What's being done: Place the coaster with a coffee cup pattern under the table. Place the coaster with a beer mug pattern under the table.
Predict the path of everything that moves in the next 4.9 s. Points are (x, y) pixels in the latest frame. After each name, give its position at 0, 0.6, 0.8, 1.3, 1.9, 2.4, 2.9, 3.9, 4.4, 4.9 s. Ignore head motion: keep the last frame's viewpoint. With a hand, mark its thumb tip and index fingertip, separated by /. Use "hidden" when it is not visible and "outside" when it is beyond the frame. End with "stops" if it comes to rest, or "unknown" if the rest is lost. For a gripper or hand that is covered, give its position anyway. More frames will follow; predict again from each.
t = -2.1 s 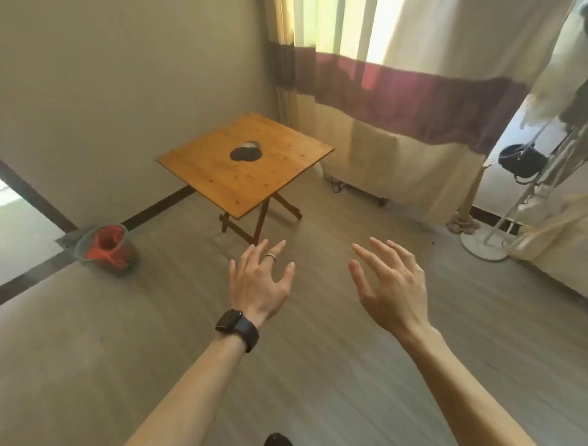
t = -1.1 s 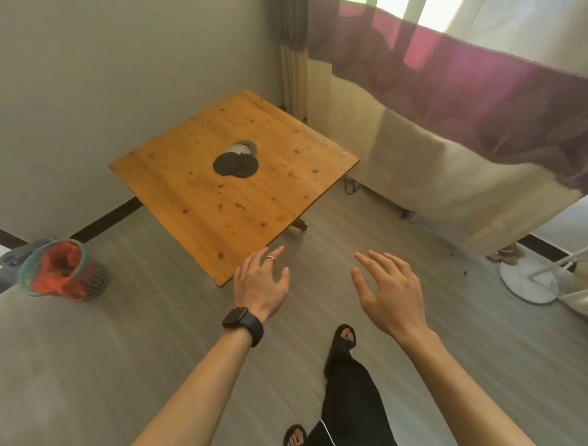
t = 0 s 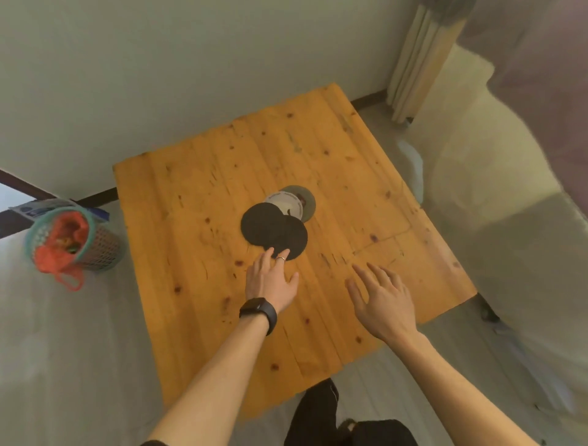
brown coffee cup coaster: (263, 223) (264, 222) (263, 222) (305, 225) (350, 324) (330, 328) stops
left hand: (296, 271)/(285, 249) (279, 242)/(269, 224) (272, 243)/(266, 229) (279, 225)/(279, 222) (329, 321)/(326, 320) (308, 330)/(304, 335) (308, 333)/(301, 335) (306, 254)/(287, 232) (289, 249)/(289, 234) (271, 248)/(269, 239)
right hand: (350, 282)/(355, 266) (339, 253)/(344, 232) (338, 250)/(342, 230) (345, 229)/(344, 233) (366, 316)/(367, 313) (348, 314)/(351, 314) (344, 314)/(350, 314) (327, 255)/(331, 233) (327, 256)/(333, 233) (332, 233)/(333, 242)

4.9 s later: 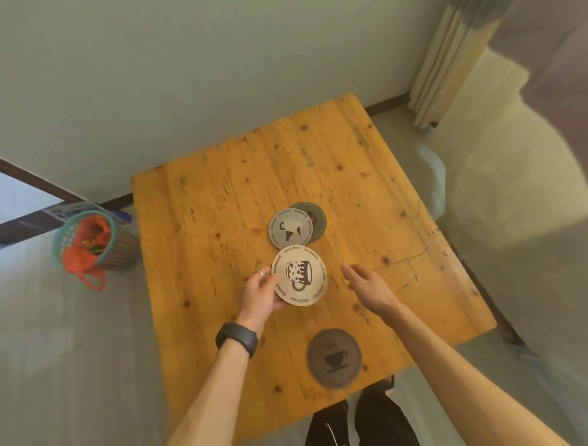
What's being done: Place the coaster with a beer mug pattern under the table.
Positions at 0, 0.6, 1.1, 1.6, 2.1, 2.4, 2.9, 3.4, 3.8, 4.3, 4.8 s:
cream beer mug coaster: (299, 275) (418, 359) outside outside (546, 210) (488, 175) (406, 155) (391, 187) (389, 192) (394, 191) (394, 190)
left hand: (276, 276)/(275, 265) (383, 360)/(382, 347) (584, 326)/(568, 315) outside (515, 222)/(498, 221) (470, 192)/(451, 197) (413, 169)/(404, 183) (399, 203)/(396, 212) (397, 210)/(393, 217) (401, 207)/(399, 211) (405, 204)/(391, 208)
right hand: (341, 262)/(342, 268) (447, 371)/(448, 353) outside outside (564, 194)/(555, 190) (494, 156)/(488, 152) (394, 140)/(393, 143) (381, 173)/(378, 174) (378, 179)/(377, 176) (383, 178)/(382, 175) (390, 175)/(383, 182)

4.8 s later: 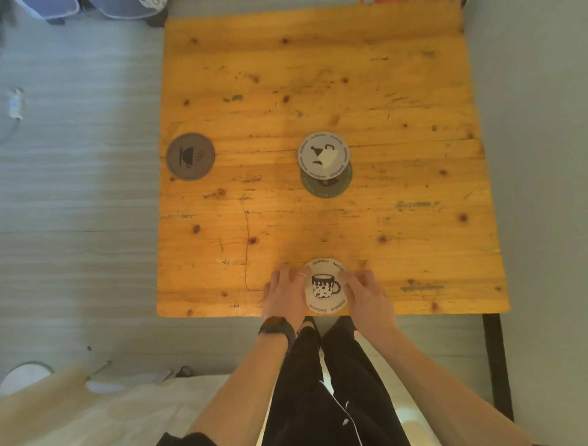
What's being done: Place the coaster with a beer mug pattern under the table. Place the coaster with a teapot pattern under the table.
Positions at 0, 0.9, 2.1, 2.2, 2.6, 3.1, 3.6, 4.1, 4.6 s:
light gray teapot coaster: (323, 155) (322, 160) (457, 323) (476, 339) outside outside (582, 142) (468, 135) (449, 140)
left hand: (301, 285)/(305, 271) (324, 172)/(296, 168) (432, 308)/(423, 294) (449, 320)/(446, 308) outside outside (567, 152)/(550, 151) (477, 149)/(463, 160) (460, 159)/(450, 167)
right hand: (347, 292)/(341, 278) (363, 215)/(375, 189) (497, 353)/(493, 344) (519, 369)/(520, 361) outside outside outside (472, 112)/(461, 112) (448, 117)/(443, 116)

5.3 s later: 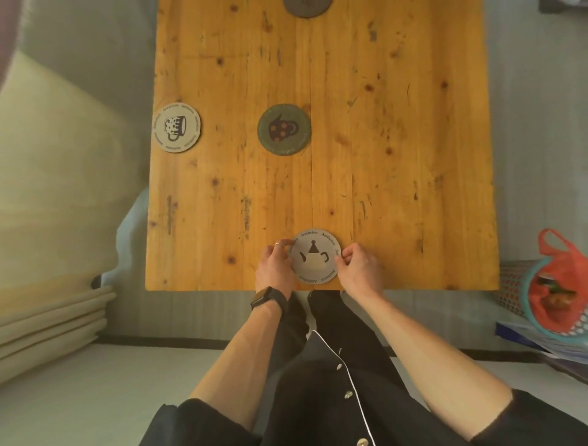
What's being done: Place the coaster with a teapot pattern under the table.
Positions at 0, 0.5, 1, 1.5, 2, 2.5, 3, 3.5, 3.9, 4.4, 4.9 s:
green dotted teapot coaster: (284, 130) (284, 130) (284, 130) (286, 130) (295, 135) (430, 271) outside outside (554, 101) (457, 113) (449, 121)
left hand: (285, 256)/(290, 243) (290, 253)/(288, 238) (279, 155)/(256, 139) (287, 134)/(267, 114) (276, 129)/(275, 120) (413, 266)/(407, 254) outside outside (534, 111)/(514, 123) (456, 130)/(453, 140) (449, 141)/(450, 147)
right hand: (337, 255)/(344, 255) (336, 258)/(333, 237) (322, 176)/(336, 150) (322, 171)/(339, 143) (325, 153)/(340, 150) (465, 292)/(466, 285) outside outside outside (466, 80)/(457, 82) (452, 92)/(447, 93)

